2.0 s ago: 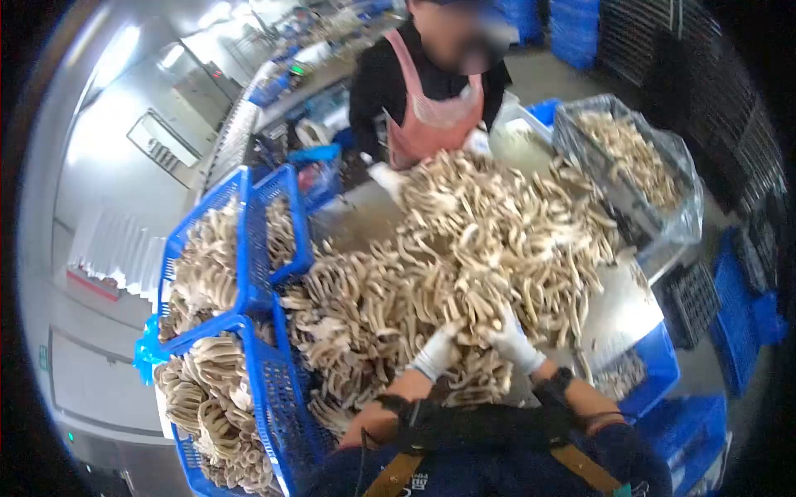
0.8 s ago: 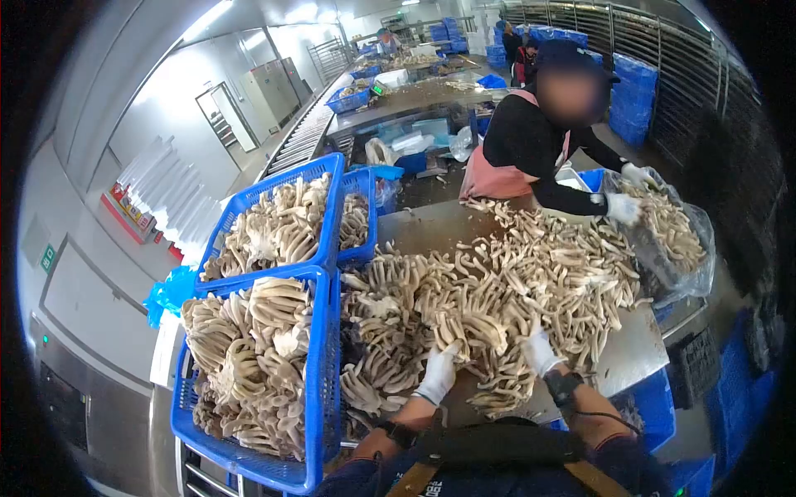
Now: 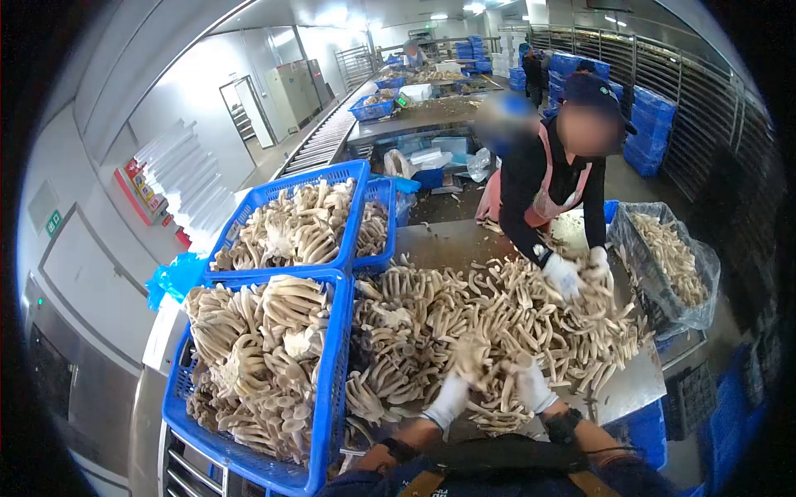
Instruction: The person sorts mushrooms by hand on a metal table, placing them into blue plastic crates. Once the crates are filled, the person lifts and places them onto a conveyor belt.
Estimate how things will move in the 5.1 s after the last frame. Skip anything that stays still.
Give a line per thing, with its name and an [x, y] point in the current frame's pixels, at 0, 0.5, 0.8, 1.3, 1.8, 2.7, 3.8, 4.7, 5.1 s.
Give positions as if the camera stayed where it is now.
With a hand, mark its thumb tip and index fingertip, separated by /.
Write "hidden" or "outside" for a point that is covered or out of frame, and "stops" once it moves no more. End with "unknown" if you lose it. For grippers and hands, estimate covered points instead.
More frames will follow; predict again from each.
bunch of beige mushrooms: [488, 360] [498, 373] [501, 363] [486, 361] [498, 364] [513, 328] [538, 365] [578, 335] hidden
left hand: [477, 377]/[479, 364] [500, 392]/[507, 375] [488, 384]/[492, 374] [483, 381]/[482, 367] [475, 382]/[471, 379] [511, 342]/[505, 332] [512, 357]/[519, 359] [555, 329]/[550, 323] [508, 290]/[512, 302]
right hand: [507, 364]/[503, 363] [496, 383]/[493, 370] [508, 371]/[505, 355] [491, 376]/[504, 347] [519, 361]/[538, 332] [531, 336]/[523, 326] [592, 319]/[594, 305] [556, 377]/[555, 363] [519, 308]/[524, 294]

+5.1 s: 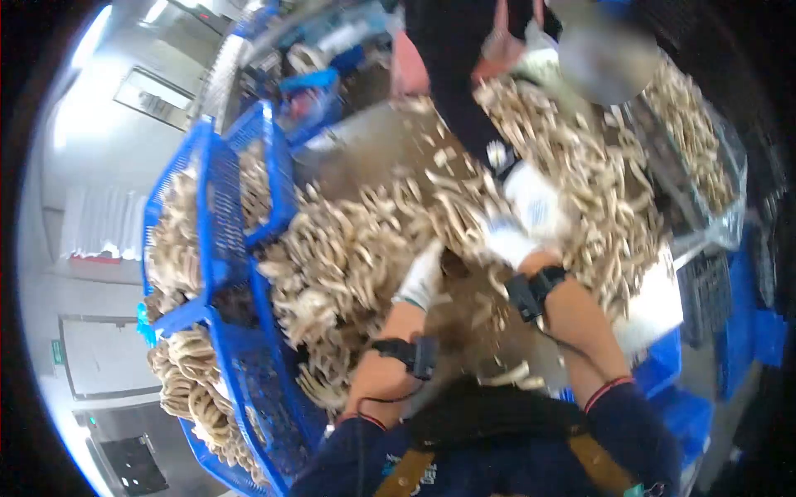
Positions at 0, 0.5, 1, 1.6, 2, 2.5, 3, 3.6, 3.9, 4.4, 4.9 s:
bunch of beige mushrooms: [458, 224] [452, 255] [429, 283] [441, 275] [442, 270] [439, 260] [453, 269] [456, 278] hidden hidden hidden
left hand: [438, 227]/[454, 232] [443, 309]/[443, 288] [417, 342]/[419, 332] [411, 340]/[419, 335] [411, 334]/[414, 323] [411, 327]/[412, 314] [417, 347]/[421, 336] [431, 347]/[438, 341] [411, 350]/[409, 332] [425, 335]/[396, 310] [326, 371]/[309, 370]
right hand: [466, 241]/[472, 211] [451, 315]/[452, 277] [425, 357]/[427, 334] [434, 349]/[431, 336] [441, 345]/[441, 309] [449, 338]/[451, 313] [432, 349]/[438, 309] [457, 336]/[491, 281] [477, 381]/[466, 362] [481, 305]/[480, 279] [432, 337]/[418, 312]

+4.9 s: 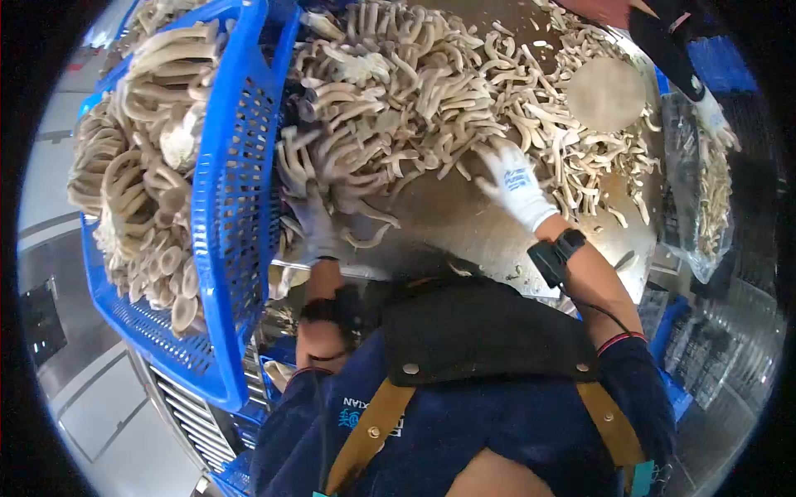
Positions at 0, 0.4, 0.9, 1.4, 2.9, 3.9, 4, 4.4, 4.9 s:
cluster of brown-capped mushrooms: [330, 159] [458, 134] [504, 232] [557, 210] hidden hidden hidden hidden hidden
cluster of long-stemmed mushrooms: [354, 109] [491, 107] [504, 134] [504, 134] [504, 134] [504, 134] [504, 134] [515, 122] [525, 162]
left hand: [318, 175]/[289, 171] [440, 152]/[423, 130] [474, 251]/[505, 222] [494, 198]/[489, 187] [518, 191]/[513, 187] [421, 159]/[412, 156] [421, 153]/[418, 140] [492, 118]/[469, 104] [492, 198]/[505, 155]
right hand: [480, 180]/[482, 147] [524, 159]/[548, 147] [500, 272]/[508, 239] [572, 222]/[575, 202] [555, 210]/[559, 183] [572, 200]/[577, 188] [540, 190]/[551, 167] [525, 159]/[546, 135] [508, 205]/[541, 174]

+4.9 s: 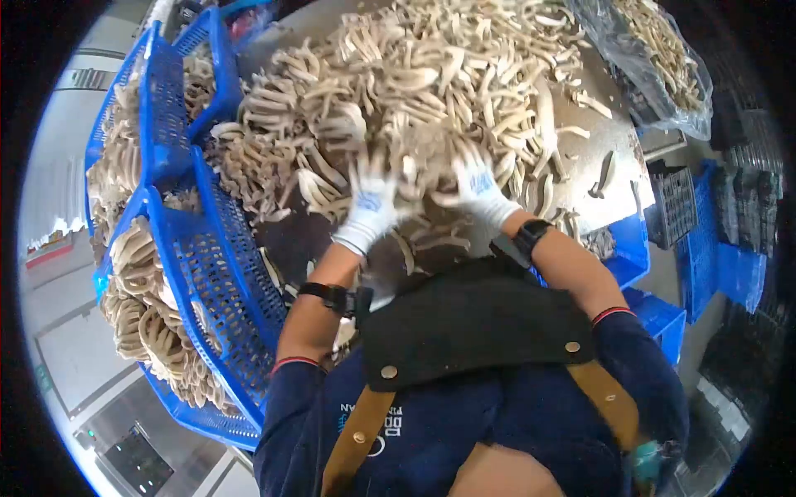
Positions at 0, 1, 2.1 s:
cluster of long-stemmed mushrooms: [420, 152] [412, 121] [412, 121]
handful of loose mushrooms: [321, 193] [321, 196] [406, 195]
left hand: [414, 201]/[399, 158] [316, 204]/[297, 183] [391, 203]/[384, 190]
right hand: [436, 196]/[446, 150] [518, 107]/[509, 100] [443, 214]/[422, 170]

